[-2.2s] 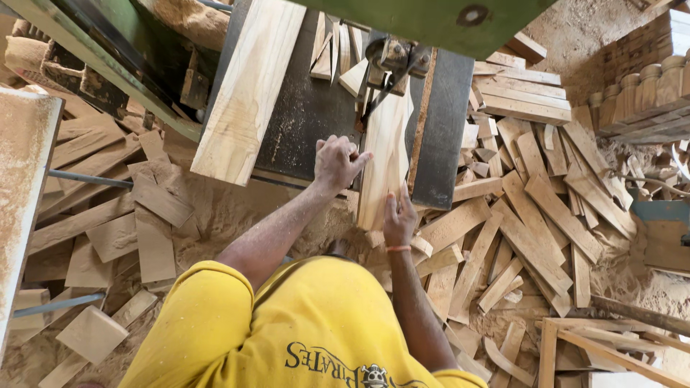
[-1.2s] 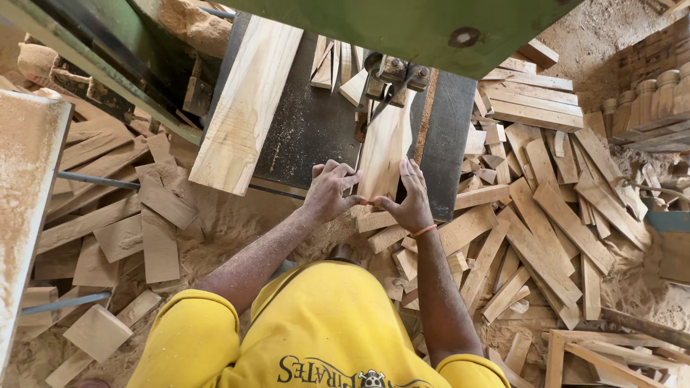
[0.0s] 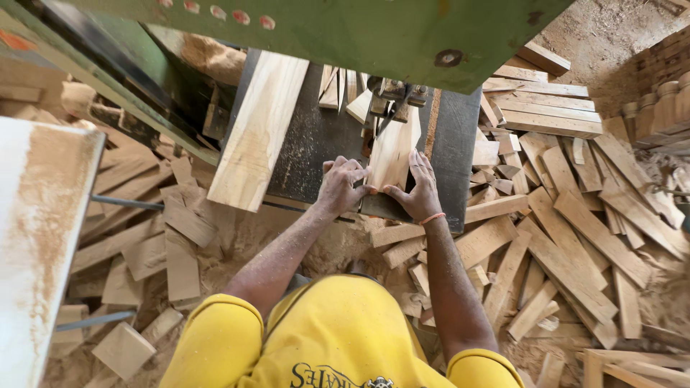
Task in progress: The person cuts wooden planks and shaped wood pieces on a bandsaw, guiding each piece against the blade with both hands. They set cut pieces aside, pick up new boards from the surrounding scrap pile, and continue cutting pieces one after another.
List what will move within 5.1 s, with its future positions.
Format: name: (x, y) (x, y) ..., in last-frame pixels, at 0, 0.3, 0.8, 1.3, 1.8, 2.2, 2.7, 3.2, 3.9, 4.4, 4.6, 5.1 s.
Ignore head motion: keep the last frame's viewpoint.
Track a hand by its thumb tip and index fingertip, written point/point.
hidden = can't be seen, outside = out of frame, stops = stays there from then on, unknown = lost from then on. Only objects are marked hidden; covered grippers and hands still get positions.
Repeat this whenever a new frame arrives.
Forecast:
wavy-edged wooden piece: (395, 135) (394, 133) (394, 131) (393, 132) (393, 129) (393, 129) (394, 126) (397, 120) (425, 118) (378, 217) (343, 248) outside
left hand: (378, 192)/(369, 170) (375, 188)/(367, 166) (370, 176)/(366, 171) (370, 170)/(365, 166) (370, 160)/(366, 156) (369, 153)/(364, 149) (369, 145)/(368, 138) (369, 124)/(363, 125) (325, 251)/(324, 247) (330, 298)/(334, 292) (307, 291)/(309, 280) (320, 348)/(323, 337)
right hand: (383, 187)/(414, 152) (380, 182)/(411, 147) (380, 182)/(399, 159) (381, 173)/(401, 151) (380, 165)/(400, 142) (380, 158)/(401, 136) (379, 150)/(401, 130) (380, 139)/(402, 121) (409, 156)/(426, 158) (363, 311)/(362, 305) (325, 327)/(331, 316) outside

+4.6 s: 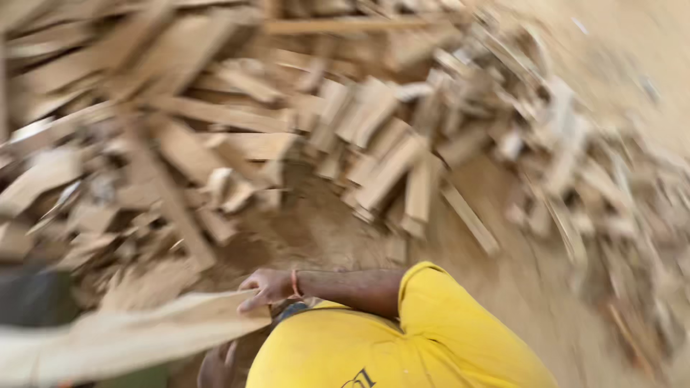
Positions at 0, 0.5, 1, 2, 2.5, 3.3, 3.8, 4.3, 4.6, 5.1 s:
wavy-edged wooden piece: (135, 336) (353, 265) outside hidden hidden hidden hidden hidden hidden hidden
long pale wooden plank: outside outside outside outside outside (54, 287) outside outside outside outside
left hand: (236, 329)/(228, 330) (293, 288)/(287, 286) (321, 251)/(315, 248) outside outside outside (7, 342)/outside (26, 346)/(23, 348) (14, 349)/(10, 349) (7, 350)/(10, 349)
right hand: (242, 312)/(240, 304) (370, 265)/(366, 266) (678, 209)/(669, 224) (205, 318)/(209, 313) (109, 379)/(108, 354) (127, 120)/(130, 119) (40, 255)/outside (65, 245)/outside (49, 244)/outside (48, 240)/outside

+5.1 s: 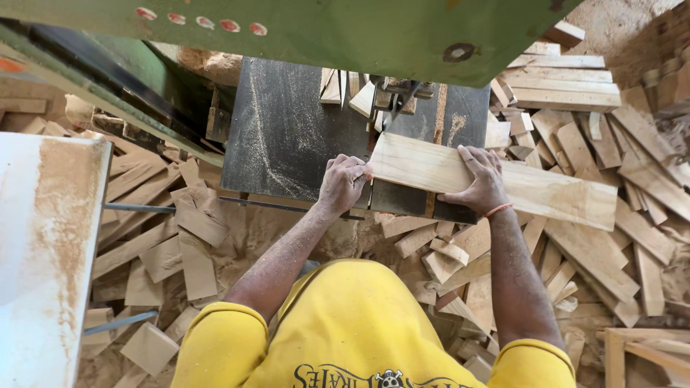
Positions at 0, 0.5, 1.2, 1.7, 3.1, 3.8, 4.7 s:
long pale wooden plank: (491, 181) (499, 176) (505, 165) (510, 156) (337, 211) (524, 246) (448, 210)
left hand: (370, 174)/(369, 174) (372, 169)/(370, 166) (371, 156)/(369, 154) (374, 141)/(374, 137) (274, 240)/(287, 186) (338, 257)/(340, 233) (347, 197)/(343, 173)
right hand: (441, 198)/(461, 146) (443, 193)/(461, 141) (440, 182)/(461, 128) (439, 170)/(463, 114) (463, 247)/(475, 254) (494, 276)/(505, 259) (423, 234)/(445, 184)

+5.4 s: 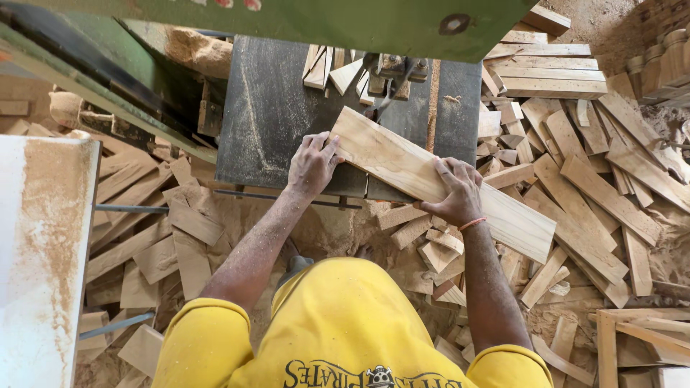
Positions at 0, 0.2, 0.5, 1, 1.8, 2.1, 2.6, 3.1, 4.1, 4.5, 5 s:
long pale wooden plank: (442, 183) (443, 182) (443, 179) (448, 180) (446, 178) (446, 175) (447, 171) (448, 155) (401, 240) (408, 237) (407, 222)
angled wooden offcut: hidden hidden hidden hidden hidden hidden hidden (352, 105) (347, 75) stops
left hand: (343, 159)/(336, 137) (343, 158)/(336, 137) (343, 155)/(336, 135) (341, 158)/(334, 137) (338, 149)/(332, 131) (340, 147)/(331, 127) (338, 139)/(329, 119) (340, 116)/(333, 95) (398, 259)/(399, 250) (404, 249)/(402, 246) (388, 193)/(369, 160)
right hand: (416, 208)/(436, 159) (415, 209)/(437, 159) (415, 206)/(437, 155) (418, 202)/(435, 154) (412, 199)/(432, 151) (410, 197)/(431, 151) (409, 189)/(429, 144) (407, 172)/(429, 126) (395, 258)/(439, 230) (432, 310)/(429, 299) (434, 286)/(442, 266)

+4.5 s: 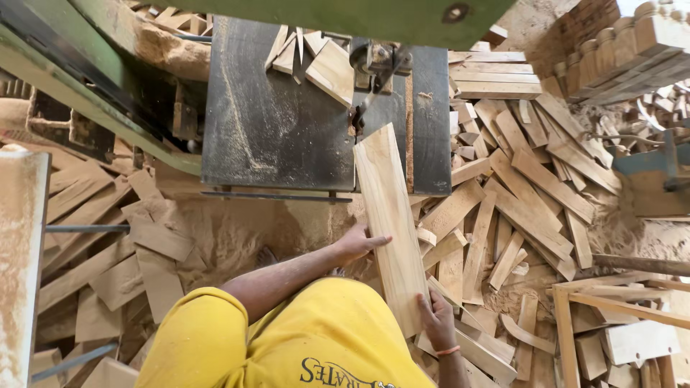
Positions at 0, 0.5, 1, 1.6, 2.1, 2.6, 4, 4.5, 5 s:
long pale wooden plank: (392, 228) (392, 213) (390, 206) (391, 206) (389, 203) (387, 197) (389, 183) (387, 178) (385, 171)
left hand: (392, 238)/(388, 236) (373, 186)/(353, 155) (372, 182)/(351, 153) (375, 181)/(352, 153) (374, 179)/(351, 150) (372, 171)/(351, 144) (372, 157)/(350, 159) (369, 148)/(348, 152) (368, 141)/(345, 146)
right hand: (420, 295)/(416, 286) (420, 272)/(425, 253) (421, 264)/(426, 246) (424, 261)/(428, 243) (423, 256)/(426, 240) (420, 250)/(423, 234) (415, 239)/(419, 223) (412, 231)/(417, 215) (409, 223)/(414, 208)

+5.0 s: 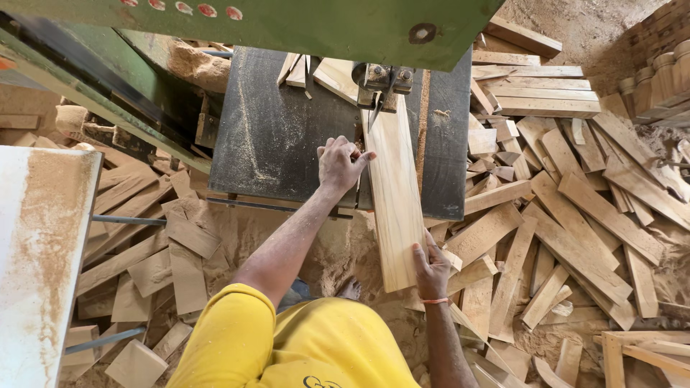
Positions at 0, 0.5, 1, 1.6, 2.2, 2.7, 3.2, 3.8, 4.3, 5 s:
long pale wooden plank: (395, 189) (394, 180) (394, 174) (393, 167) (394, 164) (393, 158) (392, 157) (392, 151) (391, 152) (392, 142)
left hand: (378, 158)/(355, 161) (381, 178)/(360, 182) (382, 182)/(359, 184) (382, 170)/(359, 179) (382, 165)/(358, 175) (382, 180)/(357, 187) (380, 173)/(356, 182) stops
right hand: (417, 246)/(425, 229) (413, 236)/(420, 219) (412, 230)/(421, 214) (410, 220)/(418, 205) (408, 210)/(415, 197) (408, 207)/(411, 196) (401, 200)/(415, 194) (365, 217)/(409, 193) (363, 220)/(406, 196) (355, 199)/(404, 177)

